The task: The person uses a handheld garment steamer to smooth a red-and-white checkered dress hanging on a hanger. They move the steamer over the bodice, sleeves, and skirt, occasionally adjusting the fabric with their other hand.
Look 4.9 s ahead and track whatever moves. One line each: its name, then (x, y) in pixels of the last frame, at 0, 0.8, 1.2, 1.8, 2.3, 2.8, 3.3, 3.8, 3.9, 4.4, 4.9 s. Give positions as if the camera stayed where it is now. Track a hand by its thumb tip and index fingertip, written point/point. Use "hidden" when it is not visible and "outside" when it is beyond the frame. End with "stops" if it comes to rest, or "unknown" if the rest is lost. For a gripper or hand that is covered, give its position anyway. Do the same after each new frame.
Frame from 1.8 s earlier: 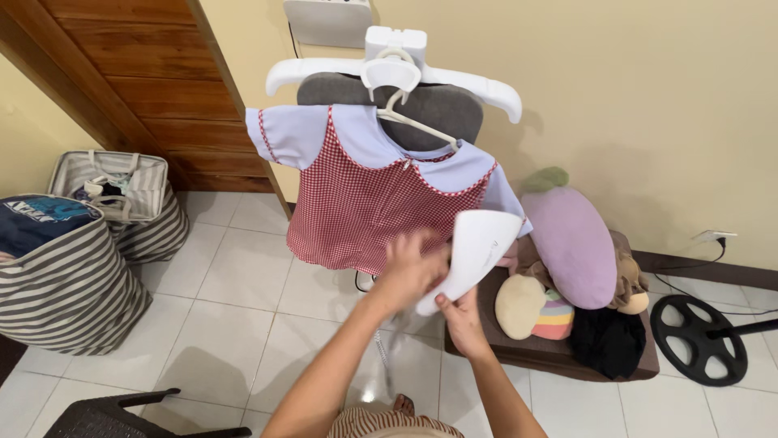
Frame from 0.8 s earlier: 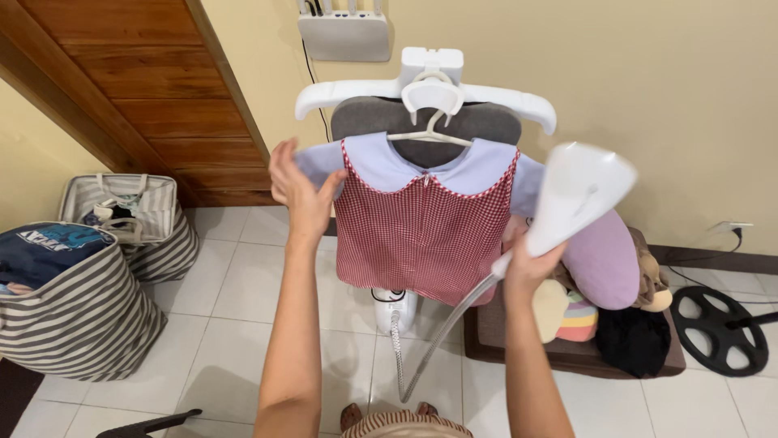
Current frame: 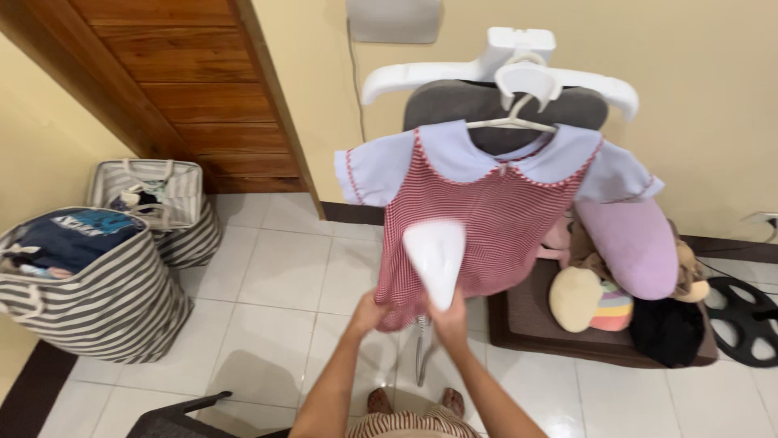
white handheld garment steamer: (435, 258) (388, 291) (418, 258) (498, 301) (513, 277) (480, 331) (574, 232) (506, 359) (500, 343) (487, 324) (514, 246)
red-and-white checkered dress: (474, 219) (498, 231) (477, 212) (437, 209) (467, 223) (439, 211) (442, 207) (455, 214) (454, 214) (429, 215) (418, 212)
left hand: (394, 303)/(393, 290) (379, 333)/(384, 330) (370, 317)/(372, 313) (379, 304)/(392, 292) (477, 373)/(479, 356) (454, 362)/(453, 350) (389, 377)/(397, 354) (451, 350)/(450, 336) (460, 355)/(458, 340) (465, 365)/(455, 346) (469, 381)/(462, 369)
right hand: (425, 297)/(436, 287) (374, 327)/(396, 318) (407, 300)/(424, 291) (487, 343)/(498, 338) (508, 317)/(526, 305) (495, 374)/(506, 354) (564, 290)/(572, 270) (517, 402)/(522, 388) (511, 386)/(519, 370) (490, 361)/(497, 351) (502, 291)/(520, 290)

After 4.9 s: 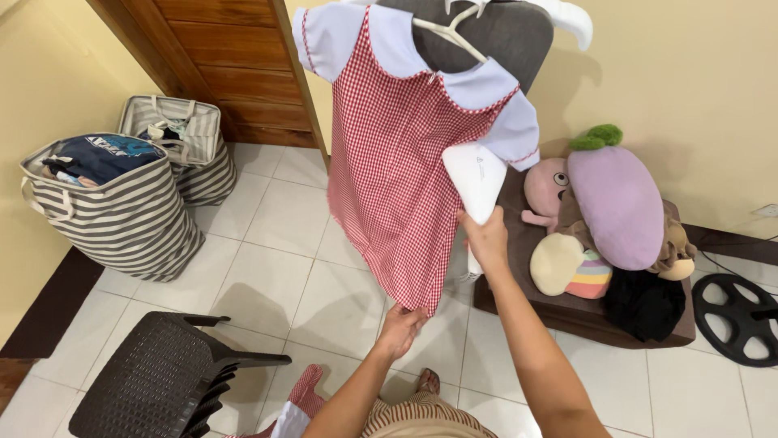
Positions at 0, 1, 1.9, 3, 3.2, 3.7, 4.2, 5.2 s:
white handheld garment steamer: (475, 180) (448, 226) (440, 259) (461, 145) (412, 241) (452, 162) (441, 252) (425, 219)
red-and-white checkered dress: (401, 152) (411, 150) (427, 156) (440, 150) (438, 153) (441, 147) (428, 149) (419, 154)
left hand: (425, 308)/(421, 300) (415, 305)/(412, 290) (408, 289)/(417, 282) (397, 305)/(393, 303) (393, 298)/(390, 294) (391, 309)/(394, 293) (391, 284)/(391, 266) (402, 305)/(404, 292)
right hand: (458, 220)/(477, 224) (436, 257)/(453, 261) (434, 303)/(448, 288) (430, 190)/(460, 189) (401, 270)/(423, 268) (435, 200)/(452, 197) (428, 299)/(443, 287) (417, 255)/(439, 242)

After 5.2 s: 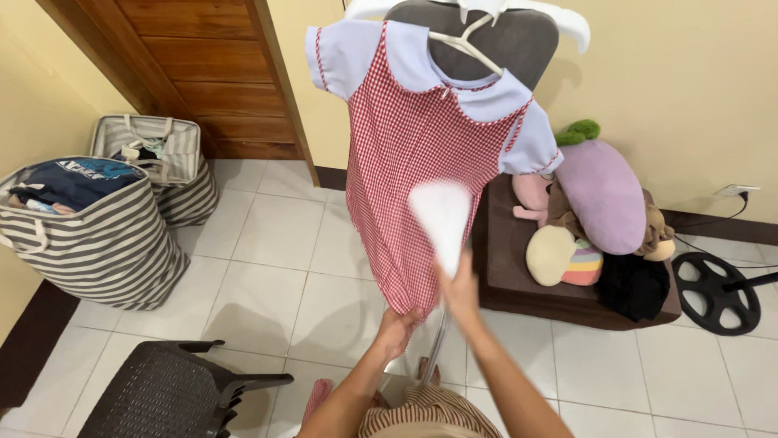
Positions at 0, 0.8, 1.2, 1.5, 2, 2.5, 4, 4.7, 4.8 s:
white handheld garment steamer: (441, 221) (469, 180) (469, 212) (498, 222) (548, 214) (544, 220) (387, 218) (415, 202) (405, 217)
red-and-white checkered dress: (423, 158) (429, 164) (430, 160) (448, 166) (469, 170) (451, 162) (469, 155) (449, 158) (447, 157)
left hand: (420, 309)/(419, 295) (439, 314)/(435, 302) (427, 295)/(433, 287) (383, 251)/(407, 251) (371, 224)/(390, 249) (372, 259)/(385, 251) (363, 294)/(354, 286) (324, 295)/(334, 283) (342, 285)/(349, 273)
right hand: (437, 257)/(456, 242) (457, 229)/(481, 215) (463, 264)/(478, 244) (494, 273)/(503, 254) (537, 263)/(540, 243) (521, 266)/(529, 258) (392, 258)/(406, 249) (415, 246)/(422, 246) (409, 261)/(417, 259)

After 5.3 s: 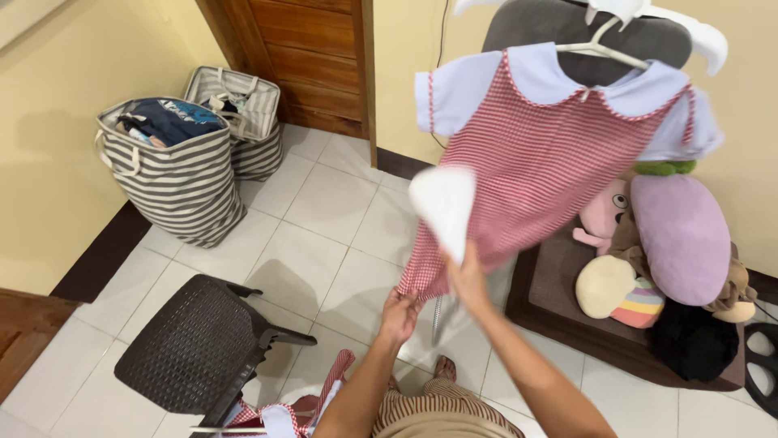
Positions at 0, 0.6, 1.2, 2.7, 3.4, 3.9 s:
white handheld garment steamer: (444, 207) (433, 255) (446, 234) (530, 243) (561, 160) (489, 218)
red-and-white checkered dress: (535, 164) (539, 160) (542, 162) (488, 151) (509, 171) (521, 166)
left hand: (413, 288)/(409, 281) (410, 282)/(409, 276) (408, 284)/(407, 279) (366, 259)/(386, 245) (442, 313)/(446, 305) (443, 297)/(445, 294)
right hand: (445, 247)/(452, 240) (435, 291)/(441, 279) (441, 269)/(450, 266) (514, 282)/(515, 285) (526, 213)/(538, 209) (485, 257)/(496, 244)

